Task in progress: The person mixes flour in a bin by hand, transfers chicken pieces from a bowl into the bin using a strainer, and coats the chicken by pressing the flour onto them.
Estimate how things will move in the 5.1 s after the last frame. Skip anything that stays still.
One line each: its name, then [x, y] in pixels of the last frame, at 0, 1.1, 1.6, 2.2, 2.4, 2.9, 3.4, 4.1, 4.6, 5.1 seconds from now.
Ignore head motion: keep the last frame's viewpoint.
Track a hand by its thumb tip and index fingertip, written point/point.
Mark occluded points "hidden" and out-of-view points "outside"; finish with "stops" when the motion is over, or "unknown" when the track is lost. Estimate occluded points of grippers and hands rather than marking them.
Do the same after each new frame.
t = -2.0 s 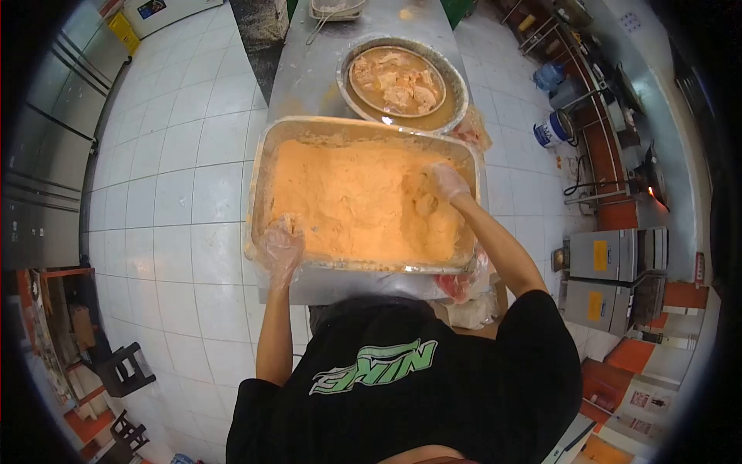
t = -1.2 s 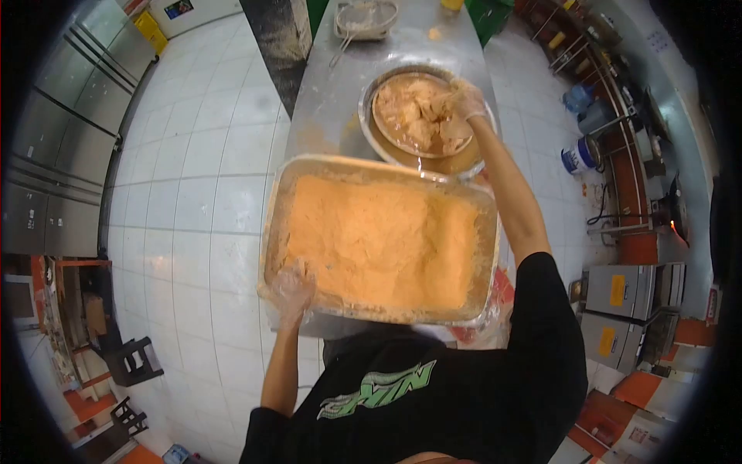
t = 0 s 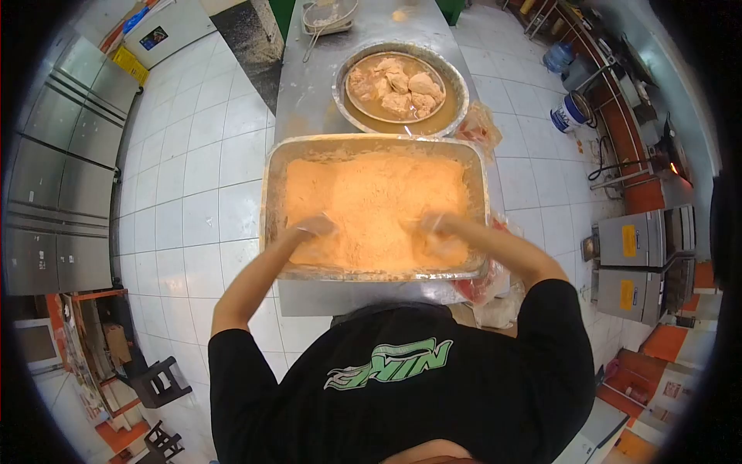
left hand: [336, 231]/[332, 235] [327, 210]/[327, 200] [334, 209]/[333, 193] [330, 237]/[328, 235] [361, 207]/[359, 206] [412, 225]/[409, 229] [317, 237]/[310, 235] [305, 240]/[303, 237] stops
right hand: [412, 230]/[413, 219] [430, 210]/[433, 209] [425, 215]/[422, 202] [431, 231]/[429, 227] [397, 200]/[395, 191] [396, 176]/[414, 151] [429, 111]/[427, 97] [408, 73]/[411, 76] [403, 80]/[403, 79] [385, 67]/[385, 66]

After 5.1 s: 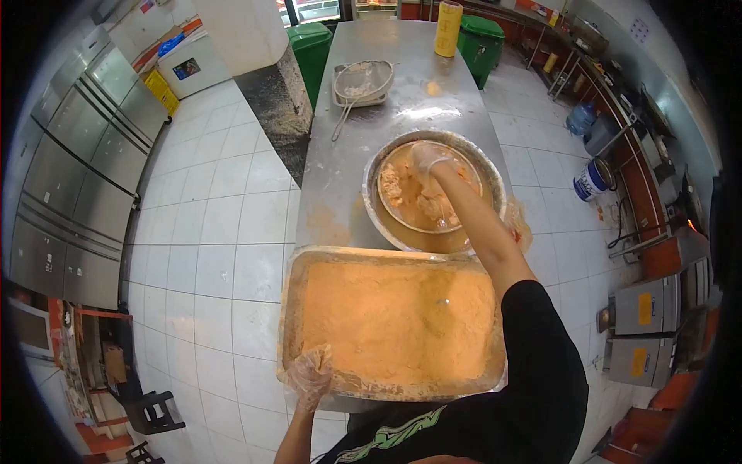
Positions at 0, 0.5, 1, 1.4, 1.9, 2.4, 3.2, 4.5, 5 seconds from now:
round metal strainer: [429, 186] [429, 186] [429, 186] [429, 186] [429, 186] [429, 186] [428, 188] [446, 169] [440, 171]
pile of raw chicken pieces: [424, 188] [423, 190] [431, 188] [427, 186] [429, 188] [423, 192] [427, 190] [444, 173] [438, 176]
left hand: [327, 358]/[322, 354] [328, 362]/[324, 354] [327, 359]/[324, 356] [325, 362]/[325, 353] [326, 360]/[326, 355] [327, 357]/[326, 353] [353, 243]/[344, 244] [406, 135]/[387, 137] [410, 133]/[394, 137]
right hand: [422, 168]/[422, 166] [412, 170]/[410, 168] [399, 187]/[395, 182] [434, 207]/[431, 204] [457, 217]/[457, 211] [426, 183]/[427, 178] [477, 185]/[479, 183] [491, 177]/[493, 178] [481, 183]/[479, 185]

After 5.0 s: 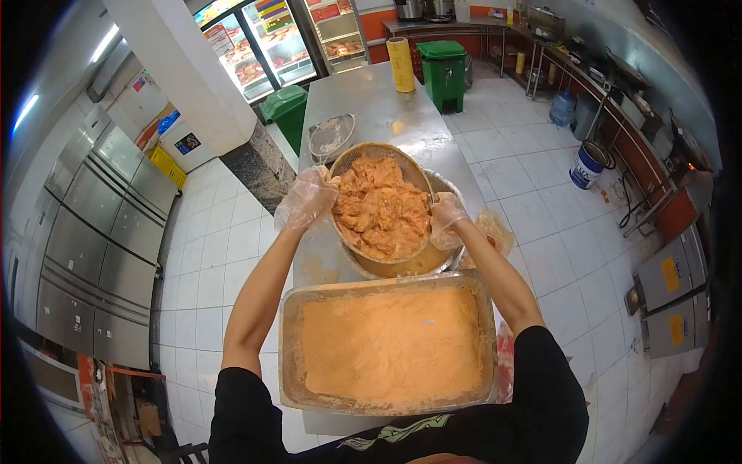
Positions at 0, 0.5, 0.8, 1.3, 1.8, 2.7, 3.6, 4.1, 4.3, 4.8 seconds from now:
round metal strainer: [381, 203] [381, 207] [380, 208] [381, 210] [396, 212] [393, 214] [369, 281] [410, 208] [418, 212] [399, 232]
pile of raw chicken pieces: [380, 208] [381, 211] [380, 213] [382, 215] [397, 215] [394, 215] [393, 347] [388, 351] stops
left hand: [337, 180]/[326, 186] [340, 181]/[327, 189] [341, 183]/[327, 189] [335, 186]/[323, 193] [342, 214]/[336, 219] [336, 217]/[330, 216] [324, 318]/[324, 310] [318, 361]/[314, 353] [312, 375]/[312, 370] [353, 457]/[355, 450]
right hand: [434, 204]/[434, 205] [434, 208]/[433, 207] [432, 209]/[434, 210] [436, 204]/[435, 202] [444, 178]/[447, 178] [446, 191]/[445, 184] [425, 334]/[433, 339] [464, 212]/[467, 214] [451, 220]/[454, 226] [332, 413]/[353, 389]

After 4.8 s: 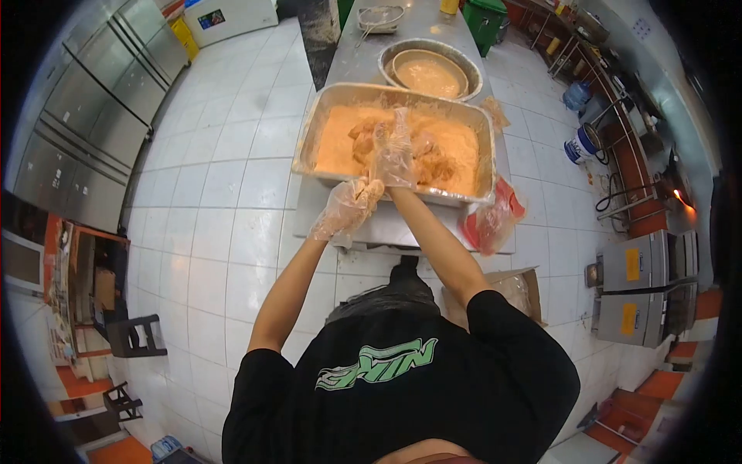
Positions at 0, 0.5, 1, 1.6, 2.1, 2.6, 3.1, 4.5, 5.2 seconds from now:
pile of raw chicken pieces: [403, 151] [403, 151] [403, 151] [403, 151] [403, 151] [400, 159] [402, 161] [395, 147] [396, 137]
left hand: [374, 197]/[375, 195] [290, 301]/[292, 299] [300, 144]/[300, 142] [349, 146]/[345, 134] [339, 122]/[334, 124] [388, 122]/[382, 122] [373, 124]/[375, 129] [346, 126]/[346, 132] [370, 125]/[372, 129]
right hand: [376, 127]/[399, 112] [313, 190]/[323, 165] [453, 138]/[455, 117] [455, 153]/[456, 151] [455, 142]/[453, 143] [417, 130]/[417, 128] [420, 120]/[416, 128] [445, 148]/[451, 145] [426, 140]/[425, 129]

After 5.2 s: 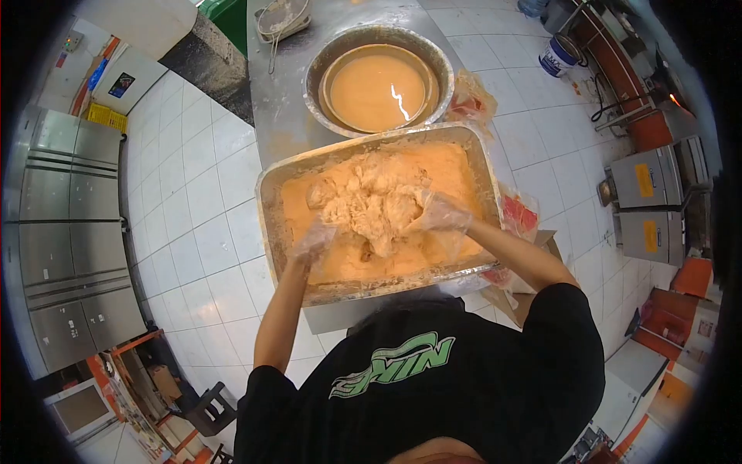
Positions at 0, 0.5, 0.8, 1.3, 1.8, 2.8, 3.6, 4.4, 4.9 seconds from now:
pile of raw chicken pieces: [371, 206] [373, 209] [370, 220] [376, 220] [378, 210] [376, 232] [381, 214] [380, 215] [385, 208]
left hand: [335, 219]/[339, 211] [320, 173]/[326, 172] [343, 180]/[346, 180] [319, 224]/[328, 222] [351, 200]/[353, 186] [322, 215]/[324, 205] [342, 198]/[343, 191] [351, 222]/[362, 222] [303, 184]/[305, 189]
right hand: [412, 228]/[405, 203] [409, 161]/[400, 156] [386, 198]/[386, 190] [433, 198]/[440, 204] [406, 199]/[398, 179] [436, 222]/[433, 200] [401, 214]/[398, 191] [406, 216]/[403, 215] [434, 160]/[438, 162]

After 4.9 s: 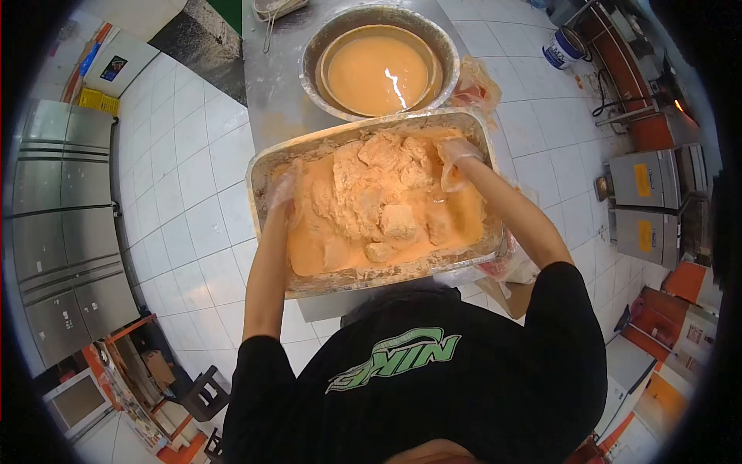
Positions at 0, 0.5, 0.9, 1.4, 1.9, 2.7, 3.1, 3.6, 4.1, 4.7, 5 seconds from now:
pile of raw chicken pieces: [383, 195] [380, 207] [383, 215] [391, 202] [388, 202] [380, 218] [383, 216] [380, 199] [379, 197] [393, 214] [391, 211]
left hand: [297, 168]/[300, 174] [349, 167]/[348, 165] [303, 209]/[307, 211] [349, 190]/[353, 185] [307, 164]/[313, 167] [312, 220]/[312, 226] [360, 218]/[364, 218] [320, 170]/[324, 165] [333, 156]/[344, 159] [318, 213]/[319, 212] [344, 207]/[355, 210]
right hand: [436, 148]/[439, 149] [396, 182]/[399, 174] [442, 189]/[450, 186] [423, 196]/[399, 176] [429, 142]/[431, 142] [448, 207]/[445, 184] [421, 182]/[415, 194] [420, 154]/[422, 149] [393, 135]/[391, 145] [458, 208]/[460, 206] [434, 197]/[427, 204]

